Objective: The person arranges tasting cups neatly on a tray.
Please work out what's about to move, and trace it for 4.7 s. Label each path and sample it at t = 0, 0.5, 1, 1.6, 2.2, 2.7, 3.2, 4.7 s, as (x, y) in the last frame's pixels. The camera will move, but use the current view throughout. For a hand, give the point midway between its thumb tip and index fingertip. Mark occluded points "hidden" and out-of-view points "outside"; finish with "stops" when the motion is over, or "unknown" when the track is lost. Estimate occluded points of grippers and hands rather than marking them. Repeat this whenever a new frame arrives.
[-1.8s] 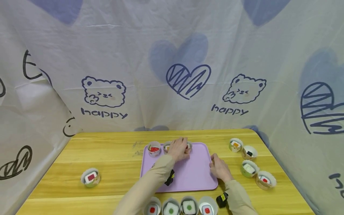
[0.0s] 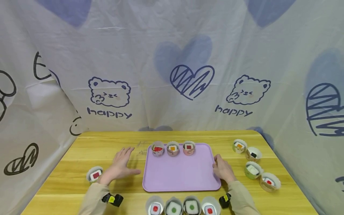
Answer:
green tasting cup with red-centered sushi: (95, 175) (95, 175) (95, 175) (95, 175) (99, 173) (105, 172) (109, 170) (133, 161)
left hand: (138, 156) (119, 160) (111, 163) (109, 167) (107, 169) (110, 168) (114, 165) (136, 158)

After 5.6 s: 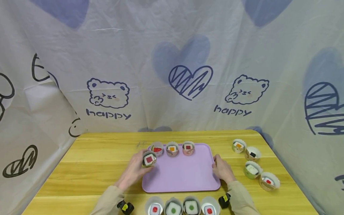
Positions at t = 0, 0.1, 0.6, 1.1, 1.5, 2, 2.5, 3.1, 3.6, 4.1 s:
green tasting cup with red-centered sushi: (149, 159) (151, 159) (162, 156) (170, 155) (176, 155) (186, 151) (197, 147) (203, 147) (205, 149) (206, 151)
left hand: (152, 156) (153, 156) (164, 154) (171, 152) (178, 153) (187, 149) (197, 145) (203, 144) (204, 146) (205, 148)

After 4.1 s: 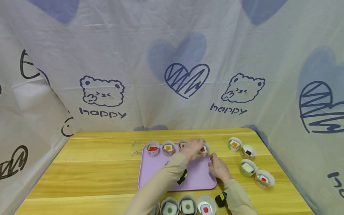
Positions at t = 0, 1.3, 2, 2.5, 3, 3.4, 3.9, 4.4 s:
left hand: (201, 147) (196, 145) (195, 147) (180, 150) (161, 153) (145, 156) (142, 164) (141, 167)

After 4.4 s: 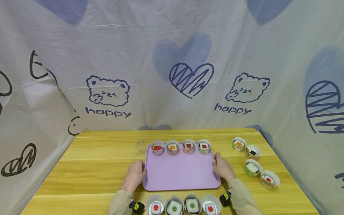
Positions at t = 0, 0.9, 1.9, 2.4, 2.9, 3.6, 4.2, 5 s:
right hand: (210, 158) (210, 158) (221, 141) (225, 138) (228, 140) (231, 139) (230, 142) (229, 138)

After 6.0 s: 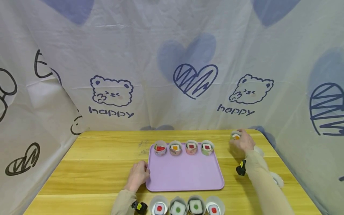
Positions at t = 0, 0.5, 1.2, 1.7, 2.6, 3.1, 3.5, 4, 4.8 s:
green tasting cup with orange-centered sushi: (236, 137) (234, 134) (223, 132) (211, 133) (193, 134) (183, 139) (176, 142) (168, 148) (158, 156)
right hand: (230, 135) (228, 132) (217, 130) (206, 130) (189, 133) (179, 138) (172, 141) (164, 146) (156, 154)

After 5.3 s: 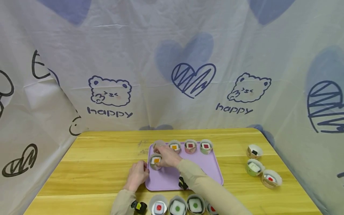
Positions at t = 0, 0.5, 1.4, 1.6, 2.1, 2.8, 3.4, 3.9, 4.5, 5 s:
right hand: (155, 156) (154, 157) (156, 155) (162, 154) (187, 144) (240, 139) (246, 142) (245, 143) (245, 145) (246, 147)

